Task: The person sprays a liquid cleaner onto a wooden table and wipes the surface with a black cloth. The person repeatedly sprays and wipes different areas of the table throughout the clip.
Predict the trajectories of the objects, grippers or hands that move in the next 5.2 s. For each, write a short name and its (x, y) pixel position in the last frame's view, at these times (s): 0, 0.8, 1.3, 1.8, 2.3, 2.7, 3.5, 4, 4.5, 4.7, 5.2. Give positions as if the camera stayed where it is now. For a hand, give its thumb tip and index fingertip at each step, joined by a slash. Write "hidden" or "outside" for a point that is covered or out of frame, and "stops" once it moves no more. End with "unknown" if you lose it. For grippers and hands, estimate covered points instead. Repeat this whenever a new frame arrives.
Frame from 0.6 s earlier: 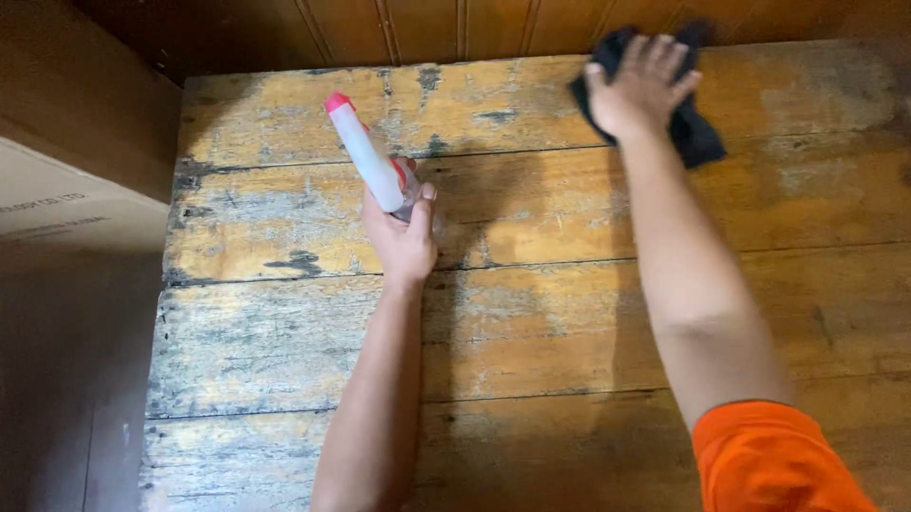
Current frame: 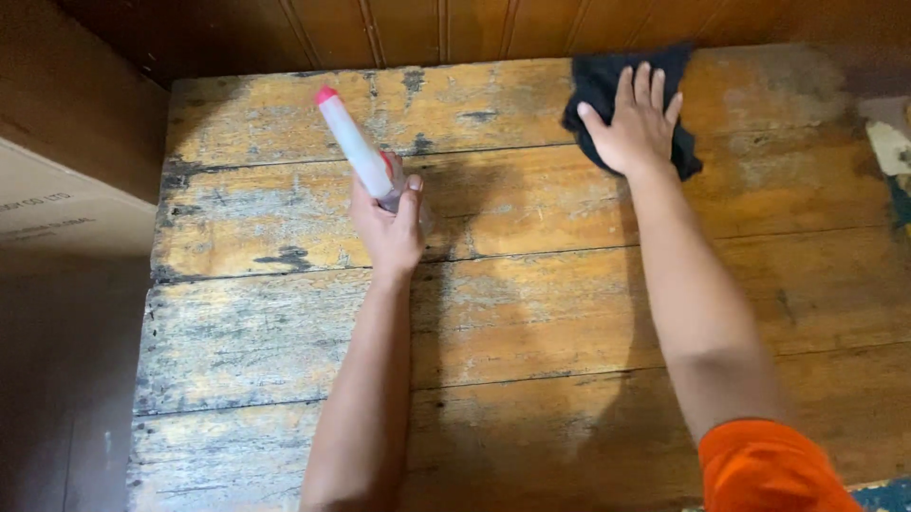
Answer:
clear spray bottle with white and pink head: (376, 172) (356, 174) (251, 205) (275, 219) (260, 204) (259, 205) outside (29, 306) (32, 302) (28, 298) (50, 298)
black cloth: (631, 111) (650, 224) (615, 163) (436, 122) (419, 108) (533, 136) (486, 203) (279, 205) (313, 204) (403, 193) (207, 167)
left hand: (413, 179)/(390, 161) (399, 174)/(375, 163) (301, 212)/(284, 194) (316, 234)/(301, 204) (306, 222)/(291, 198) (298, 217)/(281, 198) (38, 299)/(15, 300) (76, 290)/(45, 284) (79, 287)/(52, 282) (72, 286)/(49, 279) (86, 287)/(63, 278)
right hand: (583, 105)/(629, 67) (582, 236)/(624, 186) (563, 163)/(605, 124) (396, 150)/(405, 95) (367, 128)/(385, 78) (473, 140)/(513, 98) (423, 232)/(446, 176) (219, 252)/(235, 190) (267, 251)/(277, 192) (359, 224)/(381, 171) (148, 218)/(160, 160)

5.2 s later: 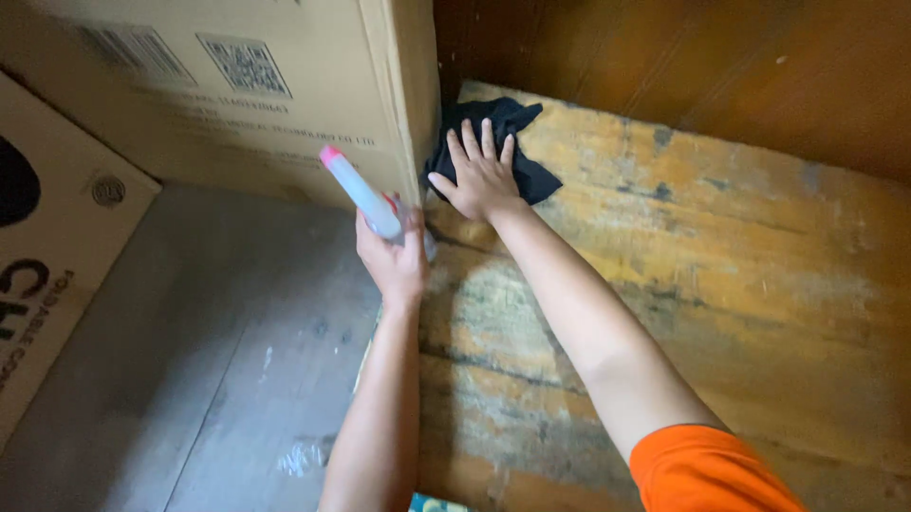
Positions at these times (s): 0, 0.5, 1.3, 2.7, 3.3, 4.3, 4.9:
clear spray bottle with white and pink head: (383, 213) (382, 219) (337, 206) (473, 492) (439, 453) (374, 428) (377, 425)
black cloth: (490, 151) (534, 134) (676, 227) (805, 392) (832, 421) (495, 307) (556, 308)
left hand: (414, 214)/(394, 201) (418, 218)/(395, 202) (381, 197)/(357, 185) (505, 486)/(492, 491) (484, 447)/(439, 389) (423, 409)/(355, 369) (427, 405)/(376, 365)
right hand: (431, 176)/(451, 134) (487, 138)/(510, 103) (616, 241)/(636, 201) (758, 421)/(766, 361) (761, 444)/(774, 381) (492, 368)/(486, 308) (490, 367)/(495, 299)

